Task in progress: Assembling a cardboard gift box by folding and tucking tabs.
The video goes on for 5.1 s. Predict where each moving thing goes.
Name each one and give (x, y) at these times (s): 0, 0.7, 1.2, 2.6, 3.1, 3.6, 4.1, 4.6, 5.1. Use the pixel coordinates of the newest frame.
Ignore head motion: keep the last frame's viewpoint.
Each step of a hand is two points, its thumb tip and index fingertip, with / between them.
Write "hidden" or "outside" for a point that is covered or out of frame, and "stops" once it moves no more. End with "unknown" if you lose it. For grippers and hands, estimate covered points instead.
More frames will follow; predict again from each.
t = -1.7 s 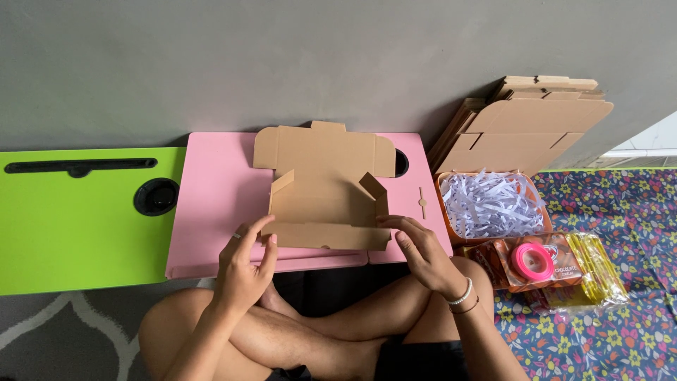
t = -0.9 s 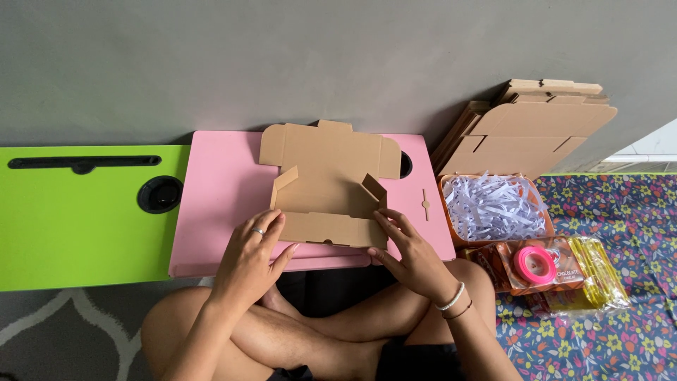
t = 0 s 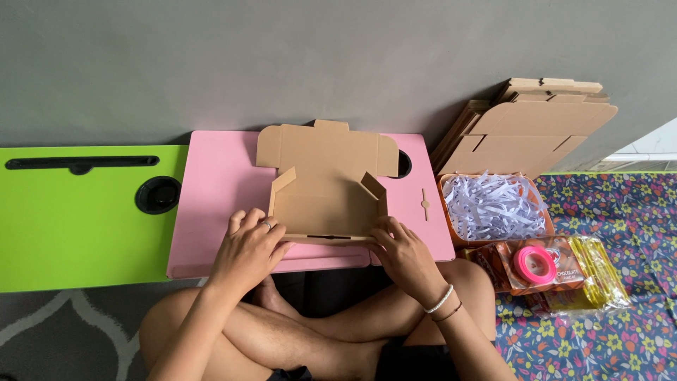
brown cardboard gift box: (328, 188) (323, 188) (323, 187) (329, 178) (324, 180) (318, 190) stops
thin plain cardboard strip: hidden hidden hidden hidden (347, 208) (392, 217) (430, 224) stops
left hand: (288, 244)/(279, 238) (286, 246)/(279, 242) (298, 248)/(300, 217) (262, 220)/(259, 207) (336, 188)/(334, 180) (442, 212)/(435, 203) (267, 204)/(254, 178) (271, 208)/(274, 202) (279, 206)/(275, 202)
right hand: (369, 246)/(370, 239) (369, 240)/(376, 244) (369, 235)/(377, 238) (372, 252)/(377, 254) (367, 248)/(371, 250) (369, 249)/(371, 250) (365, 246)/(373, 250) (369, 246)/(368, 238) (370, 245)/(367, 237)

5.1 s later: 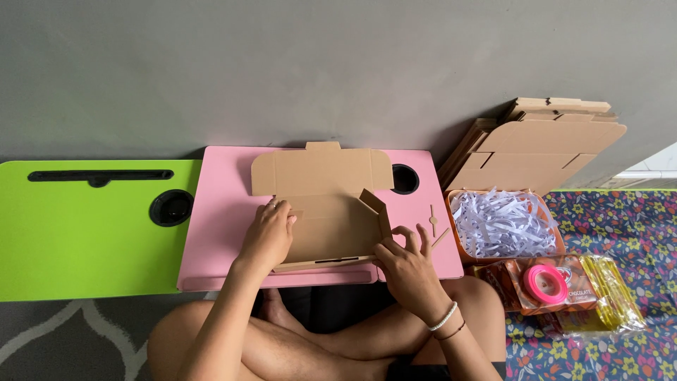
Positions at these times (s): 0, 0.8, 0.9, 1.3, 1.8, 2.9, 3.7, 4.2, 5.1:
left hand: (290, 219)/(286, 215) (319, 230)/(304, 208) (320, 275)/(317, 250) (316, 267)/(317, 264) (316, 265)/(319, 259) (333, 269)/(332, 269) (335, 265)/(327, 268) (329, 265)/(327, 267) (293, 216)/(297, 218)
right hand: (380, 260)/(377, 251) (365, 262)/(378, 257) (365, 265)/(378, 259) (367, 266)/(378, 258) (368, 261)/(373, 270) (388, 227)/(388, 203) (390, 224)/(380, 211) (381, 223)/(379, 217) (377, 226)/(376, 218)

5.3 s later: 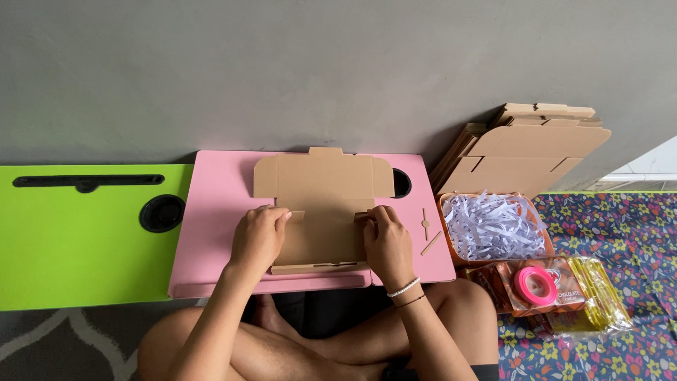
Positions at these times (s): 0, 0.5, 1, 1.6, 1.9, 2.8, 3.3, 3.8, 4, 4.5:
brown cardboard gift box: (323, 211) (323, 211) (323, 213) (324, 211) (324, 212) (324, 213) (326, 211) (323, 231) stops
left hand: (283, 218)/(289, 223) (284, 219)/(285, 232) (283, 219)/(284, 232) (283, 219)/(283, 233) (289, 219)/(287, 231) (299, 219)/(285, 160) (300, 222)/(295, 142) (293, 219)/(294, 197) (297, 220)/(301, 198) (295, 218)/(296, 213)

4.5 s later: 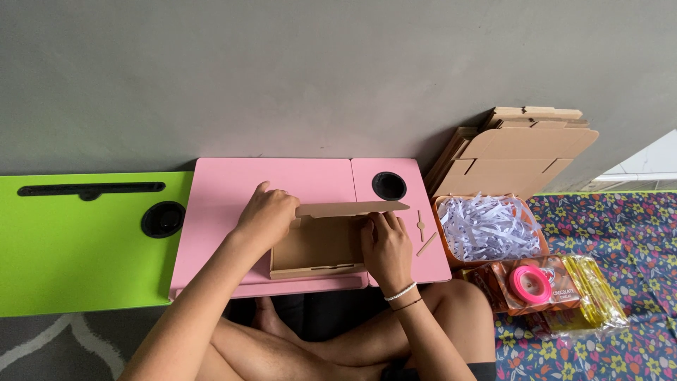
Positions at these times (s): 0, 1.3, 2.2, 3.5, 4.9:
brown cardboard gift box: (318, 234) (318, 235) (328, 245) (328, 242) (362, 271)
left hand: (290, 220)/(291, 215) (282, 226)/(294, 209) (310, 277)/(291, 220) (306, 272)/(301, 211) (339, 267)/(322, 234)
right hand: (368, 225)/(365, 218) (364, 230)/(364, 227) (405, 243)/(400, 231) (363, 272)/(351, 209) (351, 337)/(369, 258)

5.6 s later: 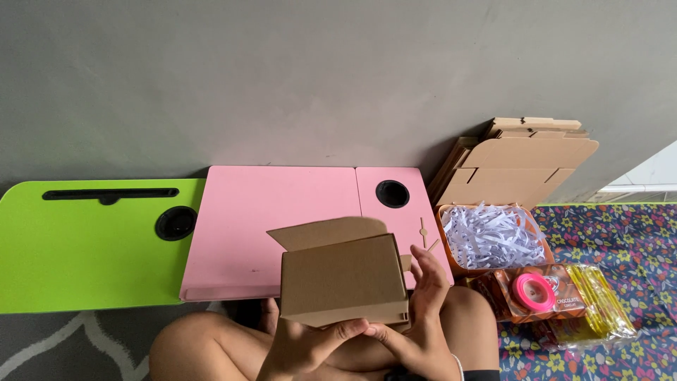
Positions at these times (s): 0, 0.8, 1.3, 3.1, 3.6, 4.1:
brown cardboard gift box: (343, 275) (335, 258) (306, 255) (327, 265) (327, 269) (343, 304)
left hand: (358, 325)/(347, 301) (373, 333)/(369, 307) (300, 292)/(309, 284) unknown
right hand: (364, 328)/(421, 254) (355, 305)/(373, 290) (340, 377)/(338, 296) (437, 294)/(426, 265) (443, 287)/(422, 260) (416, 242)/(410, 204)

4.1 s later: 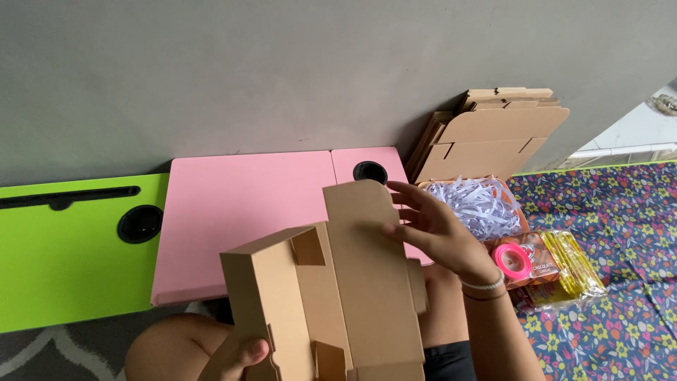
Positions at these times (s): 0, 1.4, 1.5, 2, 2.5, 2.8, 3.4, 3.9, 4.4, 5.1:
brown cardboard gift box: (326, 296) (332, 310) (330, 309) (296, 258) (294, 250) (277, 266) (332, 300) (345, 301) (342, 303) (318, 281)
left hand: (258, 347)/(277, 304) (259, 333)/(282, 321) (263, 332)/(282, 311) (253, 299)/(271, 278) (259, 297)/(275, 271) (257, 288)/(275, 281) (318, 328)/(320, 321) (293, 310)/(306, 300) (307, 307)/(323, 316) (305, 319)/(310, 327)
right hand: (394, 227)/(386, 188) (374, 232)/(358, 222) (382, 218)/(362, 213) (376, 316)/(372, 261) (362, 304)/(391, 242) (345, 343)/(355, 281) (347, 242)/(337, 189) (376, 225)/(365, 214) (377, 225)/(350, 220) (350, 335)/(390, 257)

